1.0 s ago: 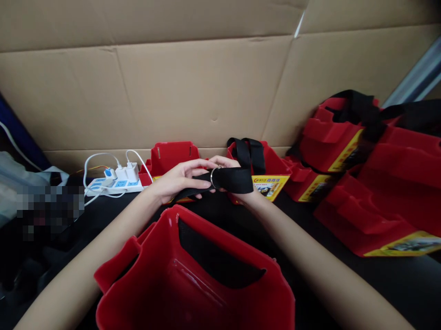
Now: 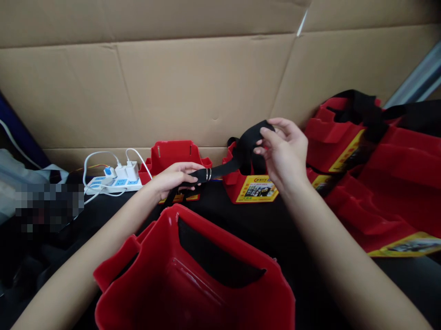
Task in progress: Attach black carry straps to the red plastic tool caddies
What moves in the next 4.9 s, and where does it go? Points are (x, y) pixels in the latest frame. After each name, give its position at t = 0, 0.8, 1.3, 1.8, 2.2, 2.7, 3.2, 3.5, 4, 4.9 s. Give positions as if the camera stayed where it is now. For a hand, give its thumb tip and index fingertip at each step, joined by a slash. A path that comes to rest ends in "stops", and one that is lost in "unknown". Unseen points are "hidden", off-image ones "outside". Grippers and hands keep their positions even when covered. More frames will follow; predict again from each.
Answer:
black carry strap: (224, 167) (208, 174) (206, 171) (203, 170) (203, 171) (205, 174) (208, 177) (208, 180) (209, 175) (195, 184)
left hand: (197, 182)/(206, 170) (205, 175)/(206, 176) (205, 176)/(205, 172) (204, 170)/(202, 166) (204, 172)/(202, 167) (207, 176)/(206, 169) (208, 176)/(205, 175) (208, 177)/(202, 184) (203, 167)/(200, 173) (166, 178)/(162, 178)
right hand: (264, 130)/(274, 121) (206, 174)/(204, 171) (210, 177)/(206, 169) (207, 176)/(200, 165) (211, 173)/(205, 166) (209, 171)/(207, 165) (210, 172)/(211, 170) (208, 175)/(208, 174) (202, 183)/(205, 166) (204, 192)/(205, 183)

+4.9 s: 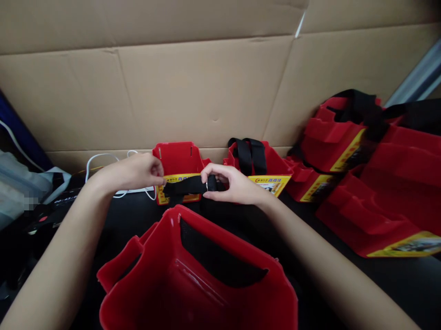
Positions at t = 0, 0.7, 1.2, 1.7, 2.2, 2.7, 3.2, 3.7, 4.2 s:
red plastic tool caddy: (198, 279) (198, 279) (198, 279) (198, 279) (198, 279) (213, 261) (208, 240) (210, 234) (209, 234)
black carry strap: (196, 185) (201, 189) (202, 185) (206, 175) (191, 166) (181, 151) (226, 202) (187, 216) (189, 217)
left hand: (167, 179)/(163, 180) (196, 192)/(191, 197) (201, 184)/(200, 186) (196, 176)/(191, 176) (200, 163)/(188, 162) (180, 142)/(178, 137) (214, 227)/(225, 245) (152, 191)/(159, 197) (164, 188)/(175, 189)
right hand: (206, 193)/(206, 184) (212, 194)/(206, 184) (206, 188)/(200, 176) (225, 180)/(223, 184) (217, 197)/(203, 183) (207, 188)/(198, 190) (228, 169)/(227, 169) (220, 180)/(215, 174) (222, 182)/(215, 187)

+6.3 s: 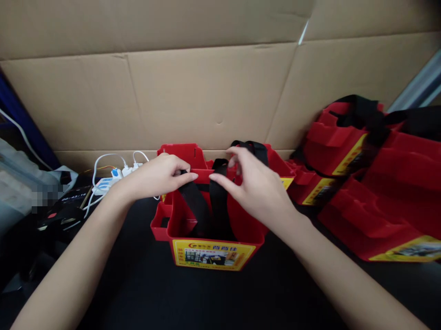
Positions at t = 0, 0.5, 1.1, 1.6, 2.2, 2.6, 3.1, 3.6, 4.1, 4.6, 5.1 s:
red plastic tool caddy: (214, 223) (213, 224) (213, 224) (212, 231) (208, 231) (269, 151) (272, 141) stops
black carry strap: (205, 206) (207, 195) (210, 215) (202, 220) (211, 218) (261, 109) (266, 113) (264, 119) stops
left hand: (197, 176)/(178, 183) (194, 163)/(189, 162) (174, 152)/(169, 162) (193, 181)/(186, 185) (159, 258)/(168, 227) (161, 255)/(164, 220) (167, 259)/(174, 223) (169, 263)/(180, 228) (188, 255)/(198, 226) (188, 242)/(199, 224) (188, 242)/(199, 223)
right hand: (219, 172)/(225, 159) (234, 231)/(217, 233) (230, 176)/(207, 164) (232, 197)/(206, 201) (248, 268)/(229, 253) (324, 165)/(320, 153) (307, 144)/(302, 138) (306, 143)/(297, 135) (209, 253)/(199, 226) (211, 245)/(199, 228) (212, 242)/(200, 223)

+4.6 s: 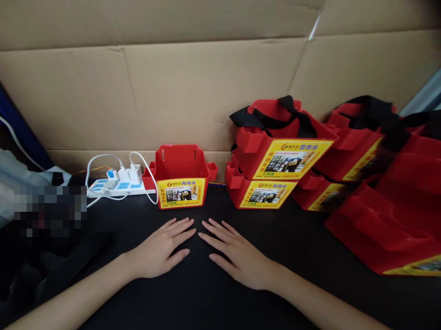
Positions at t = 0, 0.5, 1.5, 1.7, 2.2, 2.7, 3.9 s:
red plastic tool caddy: (181, 178) (181, 178) (218, 233) (214, 242) (201, 266) stops
black carry strap: (72, 266) (72, 266) (72, 266) (46, 257) (221, 132) (225, 146) (198, 142)
left hand: (187, 251)/(199, 231) (187, 251)/(199, 230) (106, 248)/(112, 230) (102, 246)/(112, 235) (233, 101)/(238, 106) (197, 171)/(198, 184) (169, 138)/(169, 139)
right hand: (212, 255)/(199, 235) (213, 251)/(201, 230) (269, 269)/(255, 250) (272, 280)/(258, 279) (194, 155)/(194, 141) (229, 143)/(229, 149) (220, 160)/(214, 162)

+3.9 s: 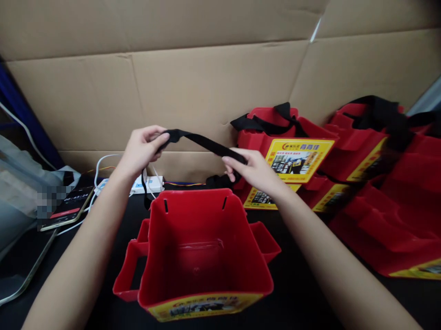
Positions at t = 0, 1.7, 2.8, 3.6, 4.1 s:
black carry strap: (201, 142) (186, 169) (225, 156) (219, 177) (216, 179)
left hand: (173, 138)/(173, 140) (167, 137)/(171, 137) (188, 169)/(187, 178) (181, 182)/(170, 193) (180, 173)/(175, 183)
right hand: (222, 160)/(217, 161) (239, 157)/(232, 160) (272, 142)/(266, 128) (254, 187)/(247, 179) (254, 185)/(254, 189)

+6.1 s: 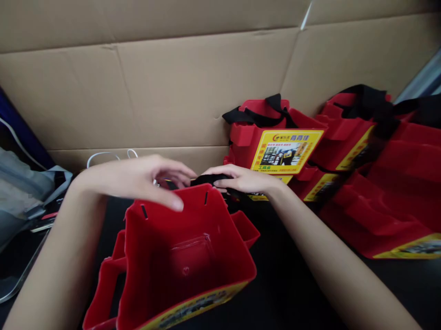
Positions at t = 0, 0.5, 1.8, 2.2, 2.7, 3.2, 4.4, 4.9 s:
red plastic tool caddy: (183, 257) (177, 237) (178, 238) (177, 244) (176, 250) (194, 247) (187, 240) (191, 247)
black carry strap: (210, 180) (220, 181) (224, 181) (221, 183) (178, 216) (204, 194) (176, 230) (183, 200)
left hand: (180, 192)/(198, 179) (179, 193)/(206, 191) (183, 189)/(214, 181) (211, 193)/(217, 197) (147, 188)/(149, 198) (205, 195)/(197, 189) (151, 232)/(129, 248) (163, 186)/(166, 188)
right hand: (213, 184)/(198, 181) (211, 189)/(201, 186) (212, 188)/(208, 191) (213, 191)/(206, 191) (216, 201)/(206, 201) (218, 191)/(220, 194) (218, 190)/(213, 195) (210, 207)/(199, 201)

